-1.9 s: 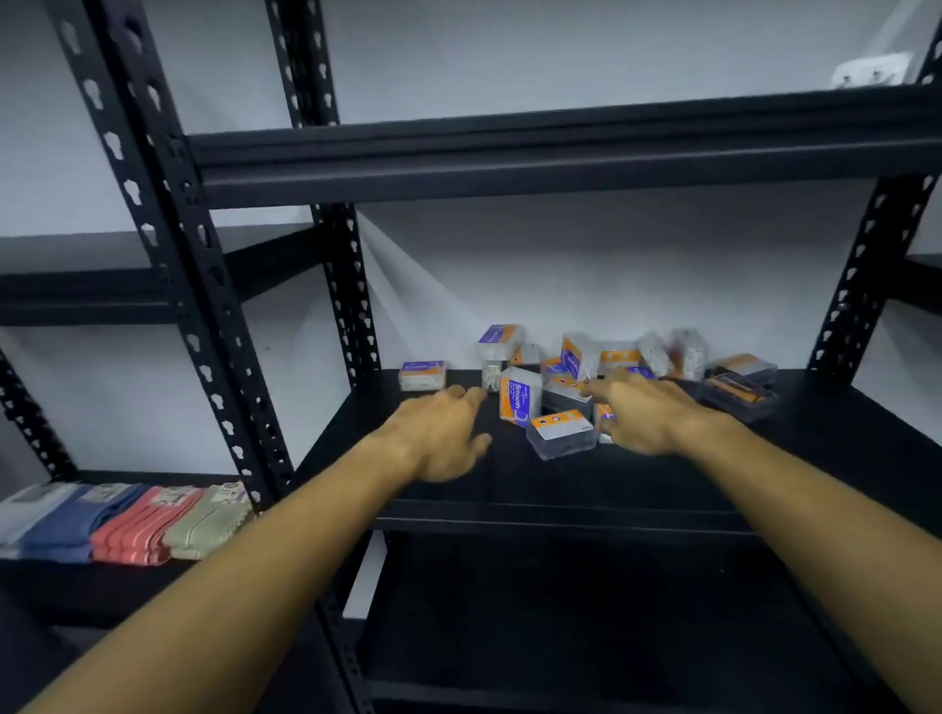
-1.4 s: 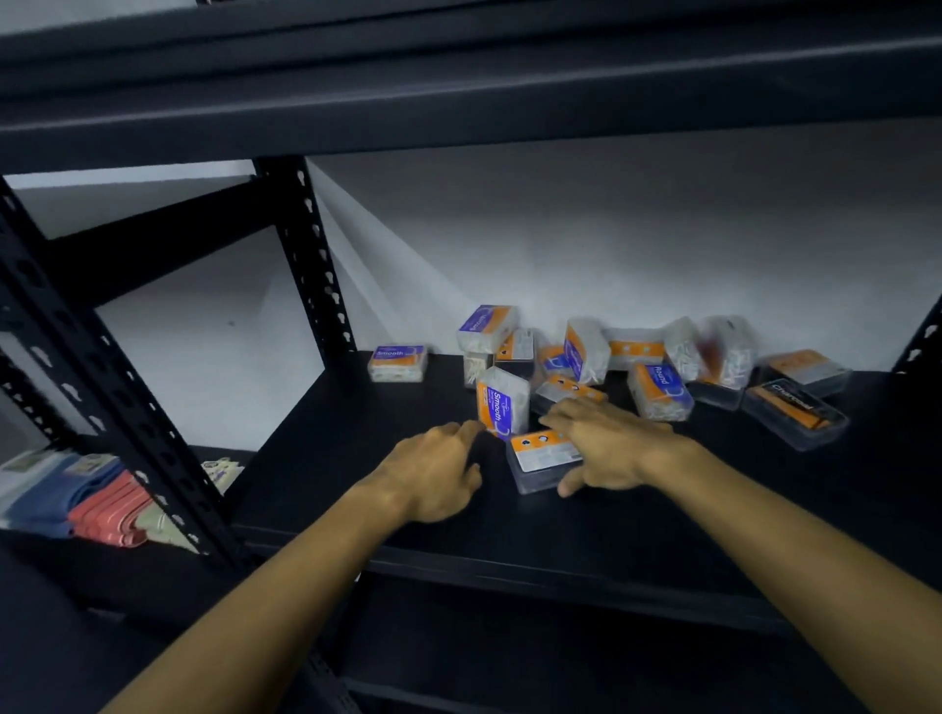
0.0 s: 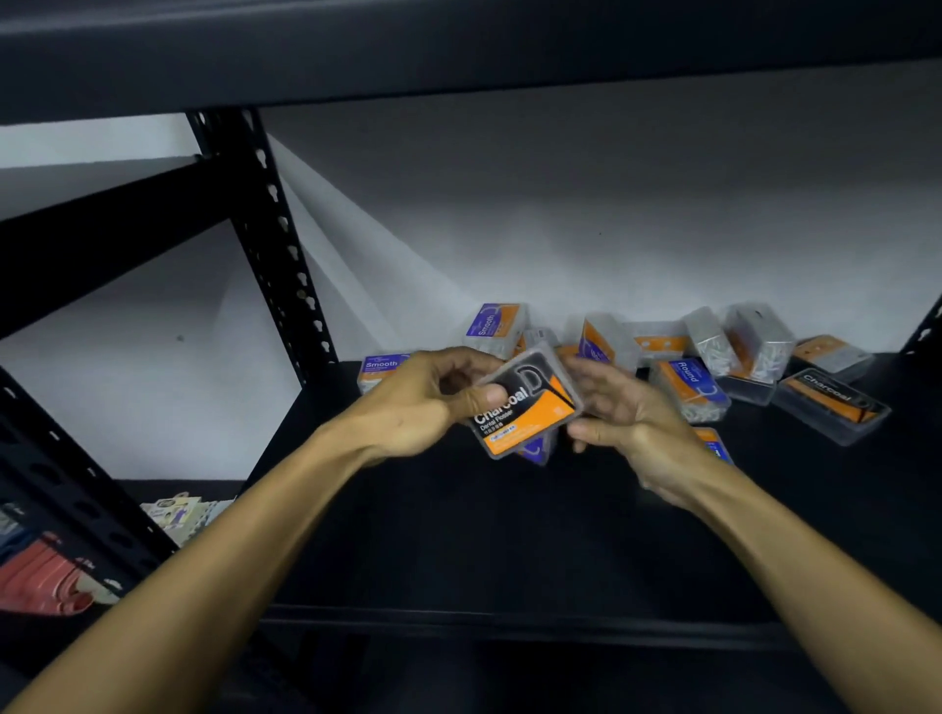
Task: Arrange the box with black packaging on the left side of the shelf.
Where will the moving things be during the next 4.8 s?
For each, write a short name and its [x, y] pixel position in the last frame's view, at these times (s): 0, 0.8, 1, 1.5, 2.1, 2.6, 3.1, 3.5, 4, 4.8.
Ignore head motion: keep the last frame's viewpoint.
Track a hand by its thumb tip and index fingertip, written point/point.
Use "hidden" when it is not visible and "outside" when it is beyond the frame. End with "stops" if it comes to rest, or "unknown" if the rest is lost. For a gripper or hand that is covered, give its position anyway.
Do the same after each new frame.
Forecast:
black Charcoal floss box: [521, 402] [388, 427] [379, 448] [367, 493] [369, 498] stops
white Smooth floss box: [539, 448] [514, 420] [497, 442] [521, 489] [520, 491] [572, 478] [814, 486] [807, 489] [806, 496] [798, 498]
left hand: [506, 390]/[509, 373] [375, 432]/[385, 397] [362, 456]/[374, 410] [353, 489]/[376, 438] [354, 493]/[379, 443] [461, 451]/[453, 387] [615, 500]/[595, 461] stops
right hand: [565, 433]/[557, 366] [517, 436]/[525, 395] [503, 446]/[499, 396] [526, 477]/[501, 423] [523, 484]/[498, 429] [585, 475]/[555, 417] [867, 500]/[797, 442] [873, 506]/[800, 452] [868, 513]/[794, 456] [805, 497]/[784, 417]

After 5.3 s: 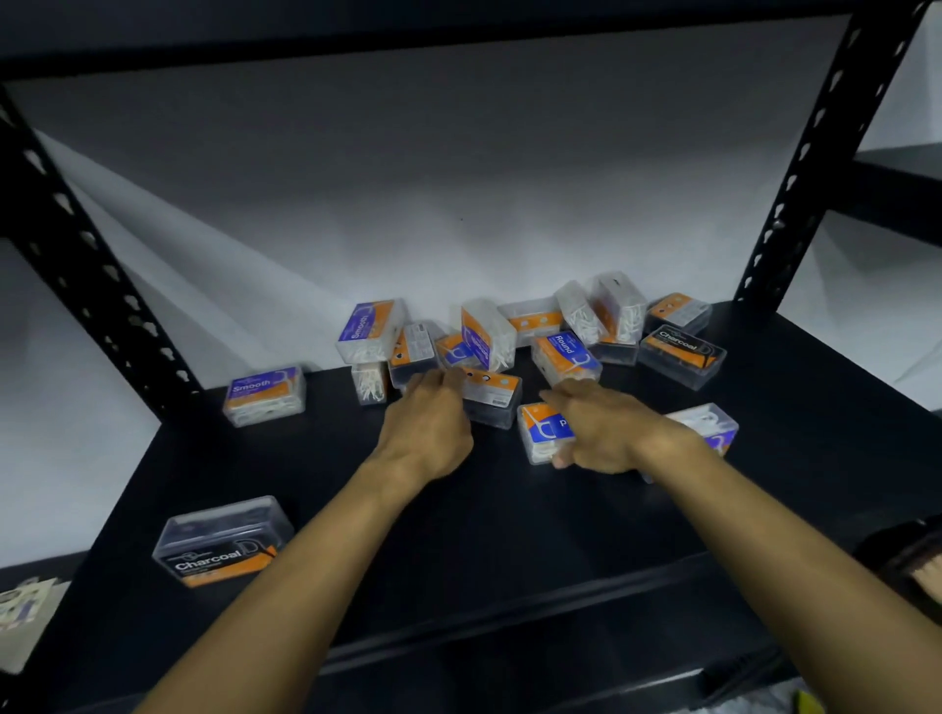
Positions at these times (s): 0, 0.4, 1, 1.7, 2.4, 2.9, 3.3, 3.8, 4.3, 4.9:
black Charcoal floss box: [490, 397] [496, 398] [493, 410] [438, 470] [436, 453] [347, 462] [340, 506] stops
white Round floss box: [546, 430] [549, 415] [566, 383] [524, 407] [530, 427] [486, 415] [472, 449] [461, 484] stops
left hand: [460, 414]/[460, 366] [469, 414]/[475, 362] [475, 444]/[479, 367] [423, 501]/[443, 430] [452, 453]/[416, 424] [336, 467]/[356, 413] [326, 508]/[359, 465] [330, 518]/[362, 468] [328, 523]/[363, 468] [331, 528]/[364, 467]
right hand: [551, 459]/[539, 387] [540, 450]/[546, 377] [537, 373]/[556, 322] [508, 369]/[529, 355] [537, 371]/[532, 343] [495, 391]/[487, 380] [483, 447]/[475, 413] [471, 483]/[464, 444] [469, 491]/[464, 448] [468, 492]/[461, 446]

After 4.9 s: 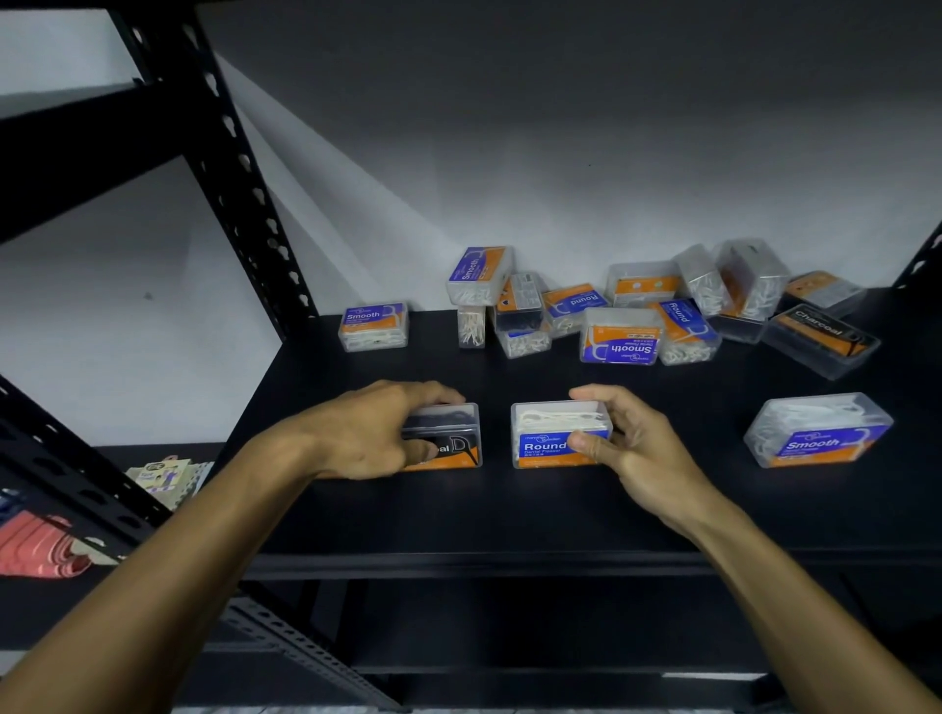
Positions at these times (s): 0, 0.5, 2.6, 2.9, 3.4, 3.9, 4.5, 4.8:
white Smooth floss box: [480, 274] [480, 274] [538, 200] [579, 204] [593, 247] [617, 278] [632, 322] [654, 319]
black Charcoal floss box: [520, 297] [520, 297] [490, 290] [474, 276] [443, 280] [406, 319] [441, 315] [489, 312]
left hand: [436, 451]/[470, 400] [453, 392]/[453, 366] [485, 290]/[482, 295] [480, 298]/[461, 286] [417, 255]/[430, 238] [433, 273]/[426, 283] [411, 300]/[470, 287] [458, 273]/[517, 299]
right hand: [569, 441]/[567, 396] [579, 399]/[584, 350] [539, 244]/[537, 167] [563, 257]/[586, 171] [574, 300]/[601, 214] [598, 328]/[614, 233] [614, 369]/[623, 274] [634, 368]/[642, 274]

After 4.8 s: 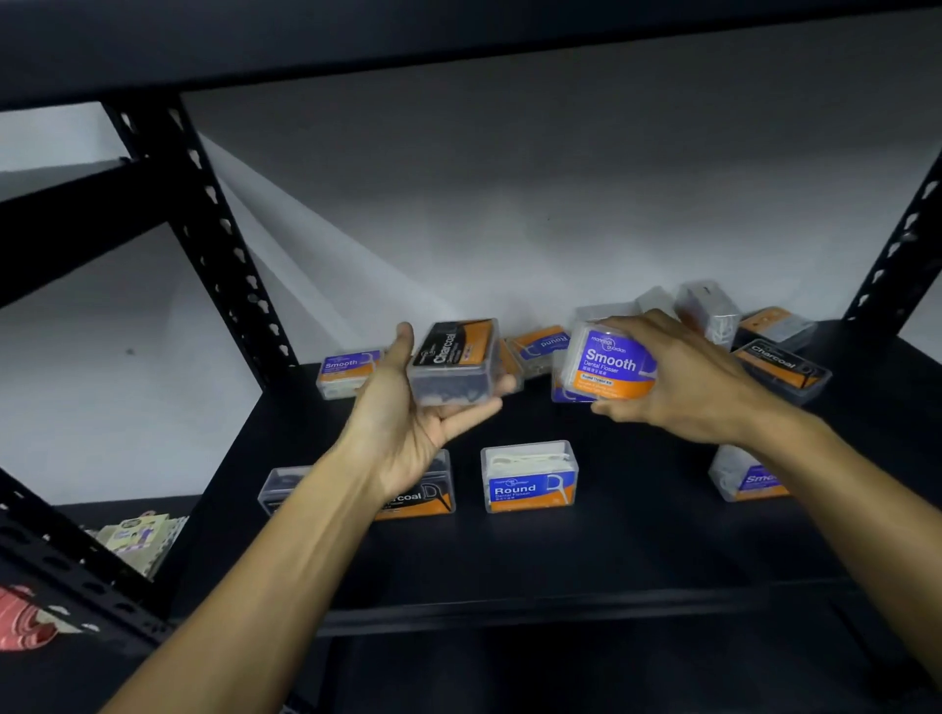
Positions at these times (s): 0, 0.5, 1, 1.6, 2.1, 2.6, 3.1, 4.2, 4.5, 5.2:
white Smooth floss box: [746, 473] [746, 473] [746, 473] [746, 473] [746, 473] [746, 473] [766, 465] stops
white Smooth floss box: [611, 362] [604, 370] [558, 372] [579, 368] [757, 341] [899, 429] [866, 455] [862, 452] [863, 453] [873, 450]
black Charcoal floss box: [453, 362] [368, 380] [335, 439] [332, 443] [317, 444] stops
white Smooth floss box: [562, 383] [562, 383] [562, 383] [562, 383] [562, 383] [562, 383] [562, 383] [562, 383] [562, 383] [609, 381]
left hand: [421, 327]/[479, 349] [372, 354]/[372, 339] [329, 446]/[355, 421] [338, 438]/[355, 399] [680, 440]/[665, 413] [752, 495]/[706, 422] [749, 491]/[721, 445] [752, 488]/[707, 421] [767, 448]/[717, 383] [605, 386]/[614, 335]
right hand: [593, 410]/[597, 321] [583, 418]/[594, 325] [553, 378]/[551, 326] [574, 371]/[561, 324] [761, 346]/[745, 298] outside/[883, 399] [902, 464]/[847, 414] [879, 463]/[844, 386] [866, 440]/[825, 365] [783, 351]/[763, 319]

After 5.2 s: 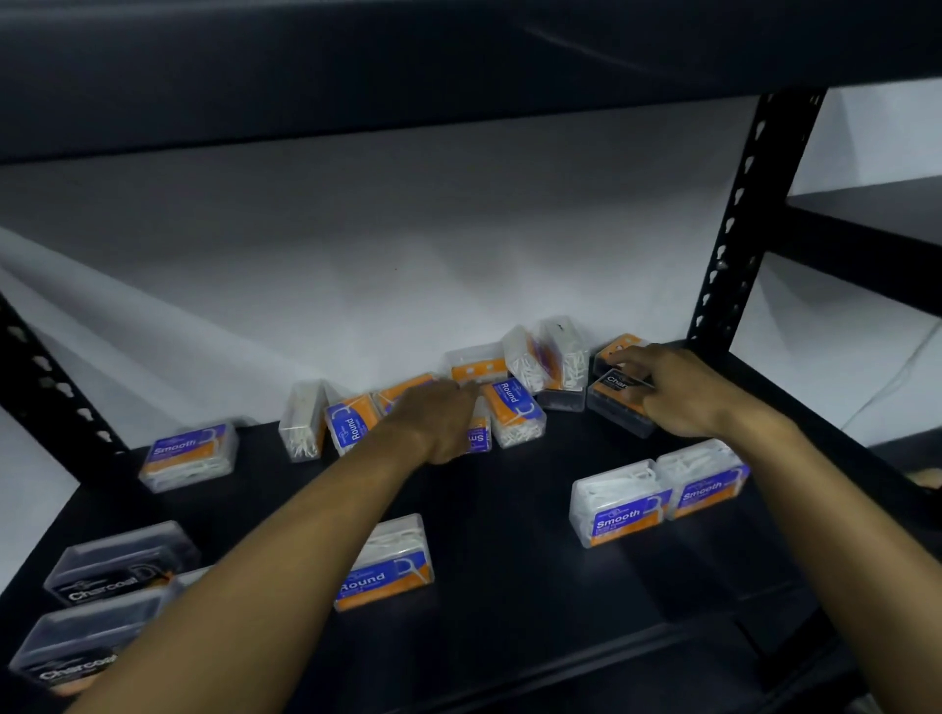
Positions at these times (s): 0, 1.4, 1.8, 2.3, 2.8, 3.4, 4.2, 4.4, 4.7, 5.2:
white Smooth floss box: [475, 430] [542, 418] [564, 422] [591, 448] [594, 455] [596, 454] [591, 444] stops
black Charcoal floss box: [623, 397] [633, 345] [647, 348] [657, 350] [659, 358] [649, 361] [387, 390] [295, 437] [249, 501] [233, 529]
left hand: [468, 438]/[476, 382] [539, 428]/[519, 393] [554, 422]/[542, 389] [582, 455]/[573, 421] [586, 450]/[572, 419] [586, 444]/[573, 419] [203, 534]/[185, 478] [139, 615]/[121, 516] [142, 623]/[136, 528] [126, 624]/[128, 528]
right hand: [618, 388]/[602, 357] [618, 384]/[652, 322] [629, 357]/[639, 322] [665, 354]/[654, 311] [664, 363]/[653, 319] [655, 366]/[643, 319] [388, 401]/[363, 351] [289, 445]/[270, 392] [240, 507]/[216, 463] [222, 543]/[203, 497]

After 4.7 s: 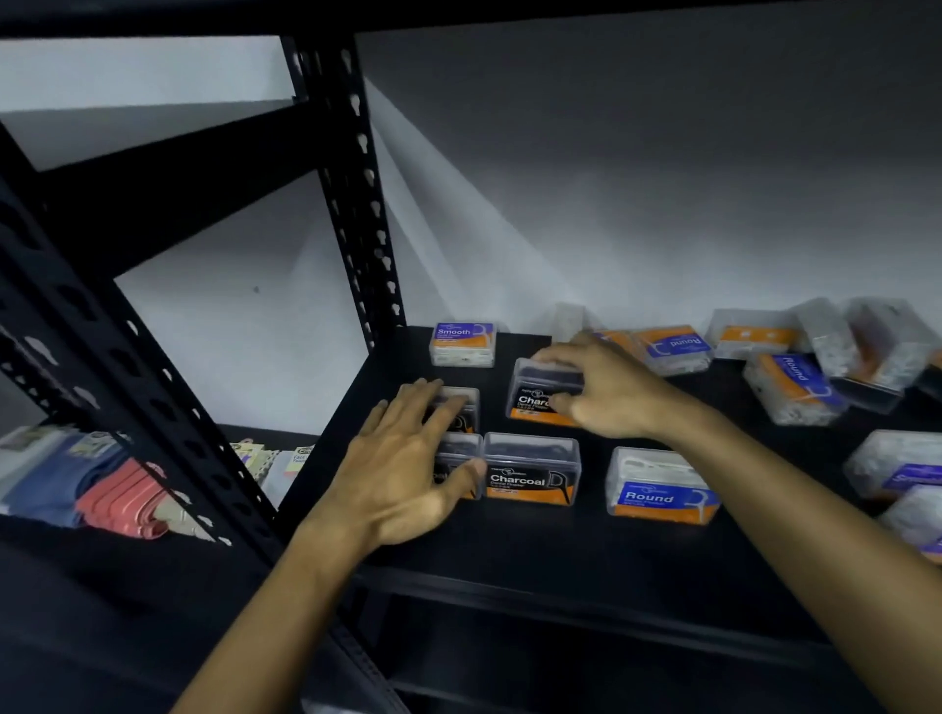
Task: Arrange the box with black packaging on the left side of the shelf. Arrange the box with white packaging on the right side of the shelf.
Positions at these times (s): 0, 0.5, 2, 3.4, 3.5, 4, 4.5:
black Charcoal floss box: [545, 393] [520, 412] stops
white Smooth floss box: [462, 343] [462, 343] [462, 343] [457, 308] [454, 311] [480, 283] [552, 300]
clear box of white floss picks: [568, 322] [568, 322] [568, 322] [545, 322] [550, 312] [587, 287] [685, 314]
left hand: [481, 459]/[464, 385] [477, 455]/[461, 383] [465, 344]/[458, 317] [465, 340]/[434, 289] [464, 343]/[429, 293] [520, 314]/[469, 267] [593, 341]/[540, 309]
right hand: [545, 395]/[525, 352] [517, 420]/[499, 379] [539, 357]/[527, 338] [555, 328]/[558, 313] [556, 315]/[568, 306] [576, 276]/[590, 260] [654, 298]/[645, 295]

